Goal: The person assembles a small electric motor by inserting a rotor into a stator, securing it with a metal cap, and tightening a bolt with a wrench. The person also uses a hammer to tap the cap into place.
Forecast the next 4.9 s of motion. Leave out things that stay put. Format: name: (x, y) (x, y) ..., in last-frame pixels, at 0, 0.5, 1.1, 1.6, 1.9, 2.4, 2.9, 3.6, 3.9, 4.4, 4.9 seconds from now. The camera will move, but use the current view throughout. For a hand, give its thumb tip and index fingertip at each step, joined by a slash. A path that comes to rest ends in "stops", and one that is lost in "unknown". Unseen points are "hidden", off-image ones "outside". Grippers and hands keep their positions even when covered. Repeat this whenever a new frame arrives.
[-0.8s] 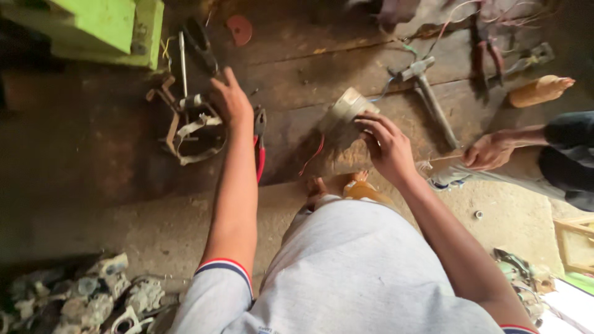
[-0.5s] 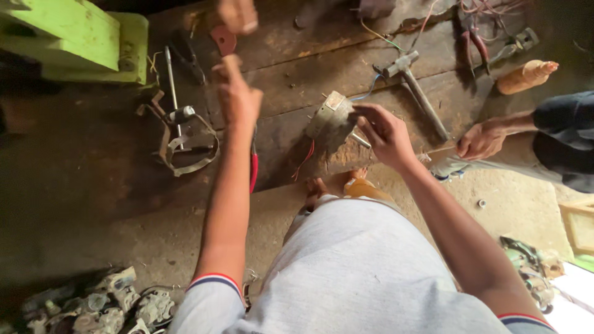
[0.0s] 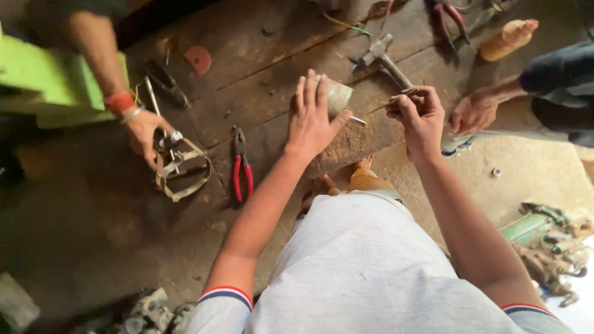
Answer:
small cylindrical electric motor: (331, 96) (346, 88) (338, 96) (338, 102) (329, 104) (320, 111) (306, 118) (296, 110) (302, 95) (284, 105) (284, 105)
long thin bolt: (386, 104) (371, 115) (362, 110) (353, 114) (354, 113) hidden hidden hidden hidden hidden hidden
small dark nut: hidden (238, 117) (238, 117) (238, 117) (238, 117) (238, 117) (238, 117) (238, 117) (238, 117) (263, 107) (293, 95)
left hand: (347, 110)/(325, 70) (346, 123)/(308, 88) (336, 142)/(294, 98) (334, 147)/(301, 101) (332, 148)/(296, 103) (330, 151)/(300, 101) (308, 130)/(282, 109) (327, 132)/(284, 91) (335, 113)/(294, 74) (229, 118)/(221, 123) (225, 115)/(220, 115)
right hand: (401, 96)/(402, 91) (390, 124)/(388, 118) (383, 118)/(378, 111) (354, 117)/(352, 115) (359, 118)/(359, 118) (357, 119)/(361, 114) (353, 136)/(355, 116) (358, 113)/(350, 101) (354, 114)/(350, 98) (373, 115)/(375, 112) (344, 108)/(343, 103)

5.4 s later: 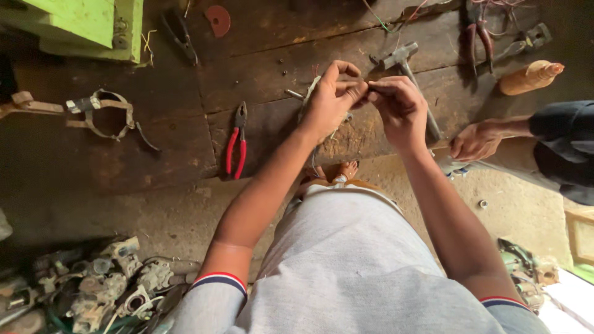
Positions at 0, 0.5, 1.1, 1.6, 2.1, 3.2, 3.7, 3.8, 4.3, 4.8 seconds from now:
small cylindrical electric motor: (317, 102) (344, 102) (348, 102) (346, 101) (346, 102) (347, 103) (342, 99) (342, 99) (342, 103) (344, 109)
left hand: (362, 84)/(354, 76) (351, 120)/(329, 74) (352, 114)/(334, 76) (352, 114)/(335, 78) (353, 115)/(335, 79) (357, 114)/(337, 78) (361, 113)/(335, 75) (362, 112)/(335, 74) (373, 116)/(340, 71) (261, 74)/(262, 70)
right hand: (371, 95)/(372, 87) (365, 97)/(365, 91) (360, 93)/(366, 102) (363, 91)/(364, 88) (364, 97)/(365, 90) (368, 81)/(369, 77) (374, 82)/(370, 96) (371, 78)/(374, 98) (380, 81)/(380, 95) (385, 93)/(388, 89)

